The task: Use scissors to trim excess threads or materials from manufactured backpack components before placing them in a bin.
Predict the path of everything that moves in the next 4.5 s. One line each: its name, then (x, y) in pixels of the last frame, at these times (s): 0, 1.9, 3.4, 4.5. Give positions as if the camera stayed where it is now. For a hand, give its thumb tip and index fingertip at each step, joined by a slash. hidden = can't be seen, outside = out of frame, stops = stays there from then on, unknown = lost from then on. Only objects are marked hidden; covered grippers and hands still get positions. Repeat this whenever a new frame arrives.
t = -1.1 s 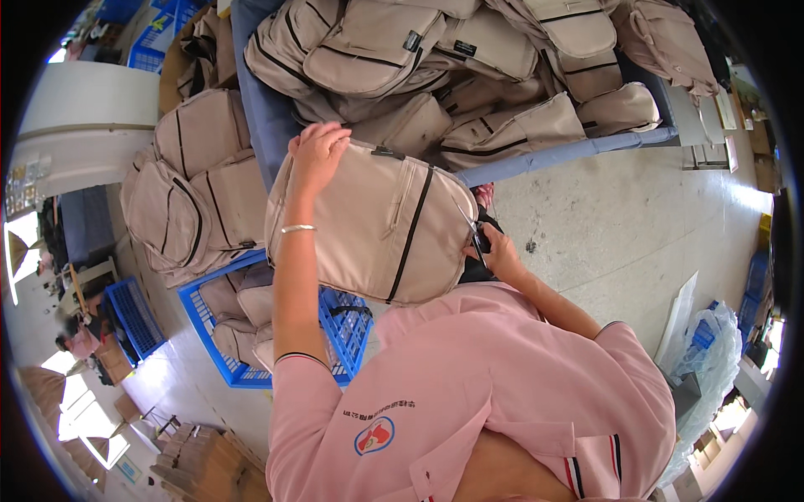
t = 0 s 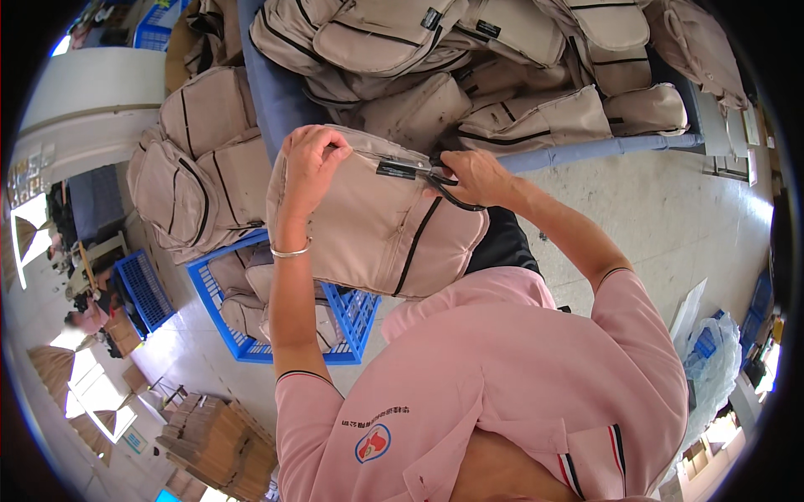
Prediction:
black-handled scissors: (435, 176) (528, 235) (560, 173) (534, 217)
beige backpack: (374, 220) (390, 230) (462, 193) (456, 193)
left hand: (346, 150)/(340, 147) (394, 287)/(391, 284) (413, 228)/(401, 210) (407, 230)/(399, 214)
right hand: (430, 193)/(456, 176) (512, 234)/(518, 246) (542, 175)/(549, 187) (520, 226)/(543, 237)

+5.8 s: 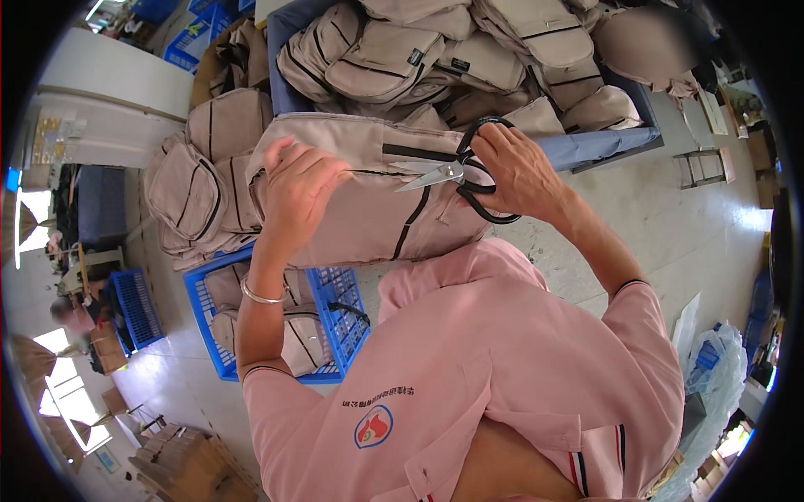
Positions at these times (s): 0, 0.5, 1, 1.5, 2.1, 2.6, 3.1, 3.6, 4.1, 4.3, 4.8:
black-handled scissors: (457, 171) (478, 177) (489, 191) (497, 207) (544, 185) (448, 195) (411, 219) (464, 218) (510, 215) stops
beige backpack: (374, 188) (390, 181) (416, 187) (450, 199) (388, 263) (213, 312) (206, 293) (218, 281) stops
beige backpack: (384, 63) (384, 63) (384, 63) (384, 63) (384, 63) (384, 63) (384, 63) (384, 63) (384, 62) (386, 59) (419, 146)
left hand: (343, 175)/(341, 171) (371, 172)/(367, 170) (391, 179)/(385, 177) (422, 194)/(414, 189) (374, 258)/(369, 257) (211, 373)/(212, 368) (212, 299)/(213, 298) (371, 140)/(373, 147) (357, 90)/(363, 101) (364, 88)/(361, 93) (381, 209)/(379, 200)
right hand: (466, 194)/(479, 151) (482, 199)/(505, 162) (492, 219)/(518, 187) (499, 232)/(526, 198) (522, 199)/(540, 191) (439, 213)/(463, 202) (406, 235)/(429, 226) (449, 232)/(479, 232) (498, 227)/(523, 230) (498, 227)/(521, 229) (501, 205)/(492, 224)

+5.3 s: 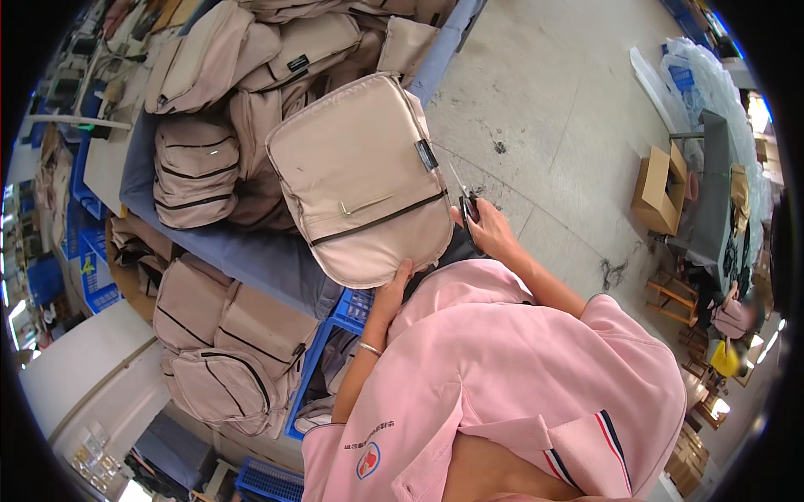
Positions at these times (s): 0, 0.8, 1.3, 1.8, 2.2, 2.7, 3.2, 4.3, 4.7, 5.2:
black-handled scissors: (467, 201) (435, 173) (429, 162) (442, 110) (428, 139) (405, 153) (270, 156) (386, 220) (295, 241) (313, 191)
beige backpack: (361, 179) (363, 180) (362, 181) (349, 209) (343, 240) (299, 250) (298, 277) (313, 303) (304, 304) (309, 295)
left hand: (407, 261)/(410, 262) (405, 263)/(416, 270) (409, 263)/(419, 270) (398, 290)/(396, 289) (353, 325)/(352, 328) (271, 324)/(282, 326) (278, 348)/(285, 350) (283, 246)/(278, 247) (281, 246)/(275, 243) (262, 240)/(257, 237)
right hand: (454, 208)/(476, 216) (426, 186)/(451, 193) (422, 177)/(447, 183) (423, 124)/(444, 129) (414, 162)/(423, 154) (398, 174)/(409, 163) (286, 170)/(286, 153) (385, 239)/(387, 221) (311, 245)/(306, 228) (318, 219)/(335, 204)

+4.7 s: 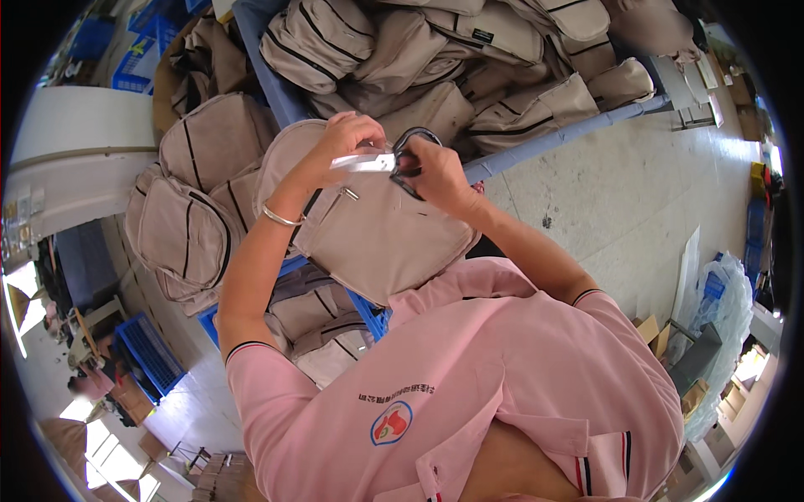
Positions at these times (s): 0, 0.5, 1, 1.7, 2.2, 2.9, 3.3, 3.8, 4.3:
black-handled scissors: (392, 162) (438, 138) (444, 184) (464, 185) (463, 190) (624, 233) (599, 218) (575, 200) (527, 239)
beige backpack: (371, 220) (375, 216) (371, 212) (369, 206) (359, 198) (509, 246) (488, 225) (469, 209) (437, 212)
left hand: (379, 155)/(376, 149) (363, 137)/(359, 132) (363, 135)/(357, 132) (302, 164)/(278, 153) (296, 213)/(294, 213) (430, 239)/(442, 223) (389, 253)/(407, 249) (404, 269)/(387, 246) (397, 266)/(386, 249)
right hand: (402, 177)/(412, 160) (424, 162)/(445, 162) (437, 209)/(469, 190) (449, 202)/(476, 204) (449, 202)/(465, 204) (621, 232)/(594, 233) (564, 222)/(574, 216) (540, 220)/(552, 209) (518, 250)/(525, 250)

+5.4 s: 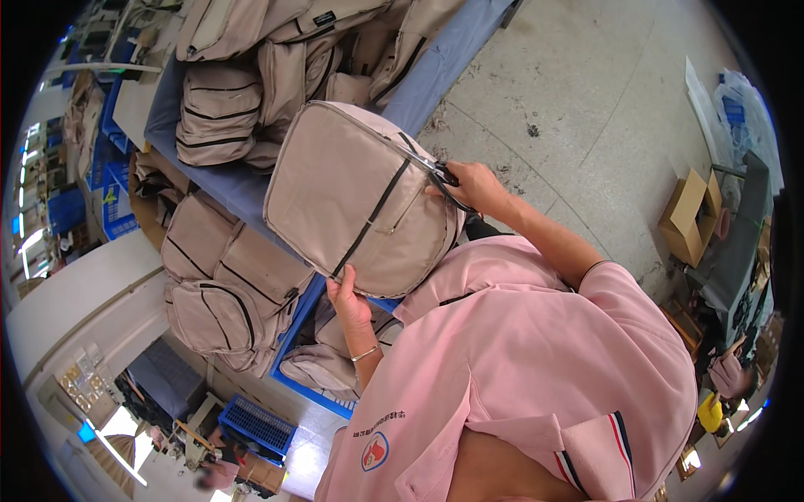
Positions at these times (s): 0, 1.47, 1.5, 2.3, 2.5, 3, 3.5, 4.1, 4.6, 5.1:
black-handled scissors: (435, 169) (417, 159) (418, 159) (443, 167) (456, 141) (396, 178) (370, 169) (369, 173) (357, 172) (401, 201)
beige backpack: (362, 198) (362, 200) (361, 200) (298, 253) (279, 274) (331, 226) (338, 223) (339, 224) (339, 224) (333, 226)
left hand: (348, 266)/(339, 256) (354, 271)/(342, 255) (355, 270)/(343, 255) (296, 342)/(294, 337) (264, 391)/(256, 384) (269, 214)/(272, 208) (269, 188)/(272, 185) (275, 184)/(279, 182) (280, 184)/(283, 182) (304, 230)/(302, 227)
right hand: (429, 191)/(455, 184) (409, 181)/(439, 172) (408, 180)/(438, 172) (428, 179)/(436, 187) (443, 151)/(449, 158) (400, 203)/(415, 175) (380, 190)/(389, 157) (379, 193)/(390, 167) (367, 194)/(378, 164) (407, 215)/(410, 193)

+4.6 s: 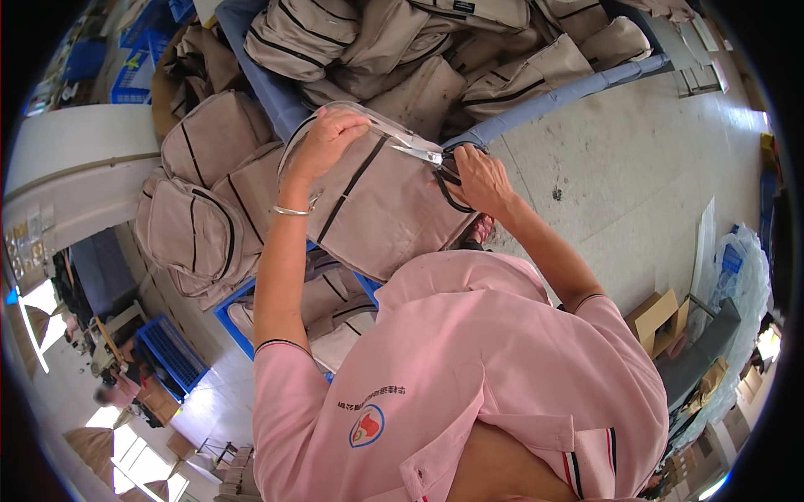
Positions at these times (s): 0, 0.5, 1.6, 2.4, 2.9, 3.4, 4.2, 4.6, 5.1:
black-handled scissors: (440, 158) (460, 204) (527, 215) (530, 218) (529, 211) (544, 233) (590, 272) (546, 190) (523, 124)
beige backpack: (379, 195) (375, 197) (301, 285) stops
beige backpack: (420, 98) (420, 98) (420, 98) (420, 110) (412, 102) (424, 86) (549, 132) (472, 142) (473, 138)
left hand: (365, 128)/(366, 128) (374, 187)/(372, 183) (286, 273)/(282, 264) (398, 121)/(406, 139) (378, 120)/(377, 121) (357, 137)/(355, 136) (481, 120)/(472, 100) (404, 171)/(398, 163) (404, 176)/(402, 171)
right hand: (438, 183)/(462, 161) (459, 220)/(472, 201) (523, 233)/(538, 224) (517, 228)/(536, 235) (517, 223)/(536, 229) (540, 246)/(551, 250) (589, 264)/(574, 273) (542, 193)/(542, 195) (523, 140)/(537, 140)

